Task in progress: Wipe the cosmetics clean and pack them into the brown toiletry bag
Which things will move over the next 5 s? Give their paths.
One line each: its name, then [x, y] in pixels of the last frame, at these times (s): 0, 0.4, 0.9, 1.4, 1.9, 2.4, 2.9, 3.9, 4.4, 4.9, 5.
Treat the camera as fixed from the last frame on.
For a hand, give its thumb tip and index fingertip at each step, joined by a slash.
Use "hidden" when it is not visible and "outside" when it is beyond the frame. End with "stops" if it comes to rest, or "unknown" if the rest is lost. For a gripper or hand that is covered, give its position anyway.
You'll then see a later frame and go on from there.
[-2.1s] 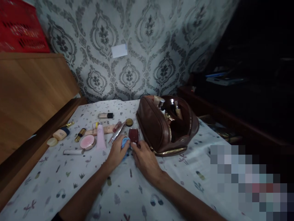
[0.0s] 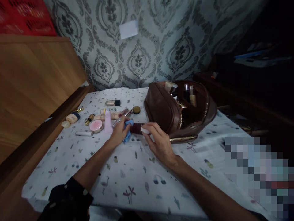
dark red bottle with white cap: [139, 128] [138, 133] [134, 131] [134, 131] [136, 134] [132, 134] [139, 136] [130, 141] [133, 137] [168, 112] [193, 92]
blue cleaning cloth: [128, 130] [137, 131] [127, 131] [126, 130] [134, 133] [126, 130] [136, 136] [116, 144] [116, 149] [139, 135] [148, 127]
left hand: [130, 123]/[130, 120] [136, 125]/[138, 129] [129, 120]/[129, 127] [126, 123]/[128, 126] [134, 124]/[134, 129] [126, 125]/[124, 129] [136, 128]/[136, 132] [132, 127]/[129, 138] [130, 138]/[136, 133] [142, 104]/[153, 118] [158, 108]/[161, 114]
right hand: [145, 132]/[140, 128] [142, 137]/[136, 134] [143, 134]/[136, 129] [141, 133]/[138, 126] [140, 135]/[139, 130] [140, 133]/[142, 132] [140, 136]/[140, 131] [138, 137]/[138, 133] [144, 132]/[143, 127] [189, 102]/[182, 100] [225, 75]/[215, 80]

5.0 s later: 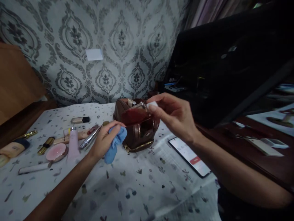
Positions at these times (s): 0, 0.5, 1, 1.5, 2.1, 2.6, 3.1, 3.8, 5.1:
dark red bottle with white cap: [137, 114] [150, 121] [149, 122] [146, 126] hidden hidden hidden [147, 124] [147, 124]
blue cleaning cloth: [115, 142] [127, 137] [136, 133] [134, 136] [135, 137] [135, 138] [134, 137] stops
left hand: [121, 124]/[124, 128] [139, 150]/[144, 140] [133, 134]/[143, 131] [128, 139]/[142, 136] [127, 139]/[142, 136] [128, 141]/[143, 136] [128, 140]/[142, 136] [128, 139]/[137, 140] [129, 140]/[134, 141]
right hand: [149, 106]/[148, 106] [150, 114]/[151, 115] [147, 118]/[148, 117] [147, 119]/[146, 118] [148, 118]/[145, 120] [150, 117]/[149, 122] [149, 118]/[148, 122] [149, 142]/[146, 143] unknown

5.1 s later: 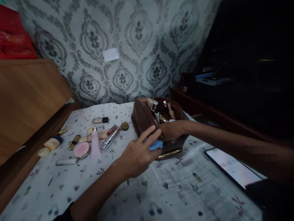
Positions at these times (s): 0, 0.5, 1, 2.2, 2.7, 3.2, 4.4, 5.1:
blue cleaning cloth: [155, 145] [157, 165] outside hidden hidden hidden [105, 148] [105, 146]
left hand: [152, 149]/[157, 150] [155, 175]/[168, 173] outside unknown

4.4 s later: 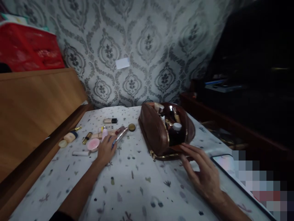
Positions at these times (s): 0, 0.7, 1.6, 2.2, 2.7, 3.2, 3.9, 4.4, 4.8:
blue cleaning cloth: [113, 145] [113, 143] hidden hidden [109, 156] [115, 162] [107, 156] [120, 162] [108, 172]
foundation bottle with black cap: [110, 121] [110, 121] [112, 121] [123, 135] [123, 151] [124, 156] [122, 158] [125, 157] [121, 160]
left hand: [115, 141]/[117, 137] [114, 142]/[117, 138] [115, 123]/[114, 119] [120, 137]/[123, 132] [116, 140]/[119, 138] [119, 156]/[121, 151] [107, 161]/[110, 147] [114, 168]/[124, 162] [102, 177]/[111, 172]
right hand: [182, 156]/[178, 147] [123, 161]/[118, 160] [125, 157]/[121, 157] [126, 146]/[129, 139] [126, 155]/[128, 152] [125, 159]/[127, 156] [126, 160]/[126, 146] [125, 163]/[128, 153] [126, 161]/[127, 151]

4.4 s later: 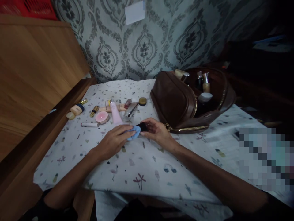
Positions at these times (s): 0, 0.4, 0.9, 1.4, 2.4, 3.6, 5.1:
blue cleaning cloth: [134, 133] [121, 141] [137, 132] [122, 148] [130, 140] [130, 135] hidden
foundation bottle with black cap: [138, 128] [134, 131] [142, 130] [135, 136] [141, 133] [145, 137] [184, 140]
left hand: [128, 137]/[138, 133] [115, 145]/[124, 142] [129, 137]/[140, 132] [118, 154]/[126, 149] [141, 142]/[134, 135] [142, 126]/[136, 129] unknown
right hand: [139, 134]/[142, 125] [140, 131]/[140, 123] [141, 136]/[138, 120] [140, 132]/[137, 126] [141, 137]/[136, 128] [140, 137]/[135, 125] [186, 150]/[174, 131]

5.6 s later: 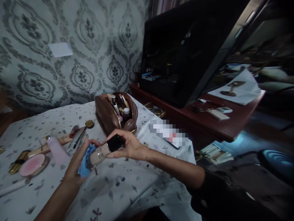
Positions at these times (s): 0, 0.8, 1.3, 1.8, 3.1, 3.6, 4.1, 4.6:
foundation bottle with black cap: [105, 150] [138, 103] [129, 113] [129, 117] [129, 122] [130, 121] stops
right hand: [107, 159]/[108, 144] [130, 108]/[139, 99] [128, 117]/[125, 113] [130, 118]/[122, 117] [127, 122]/[128, 118] [127, 123]/[126, 116] [136, 118]/[129, 115] [140, 114]/[133, 115]

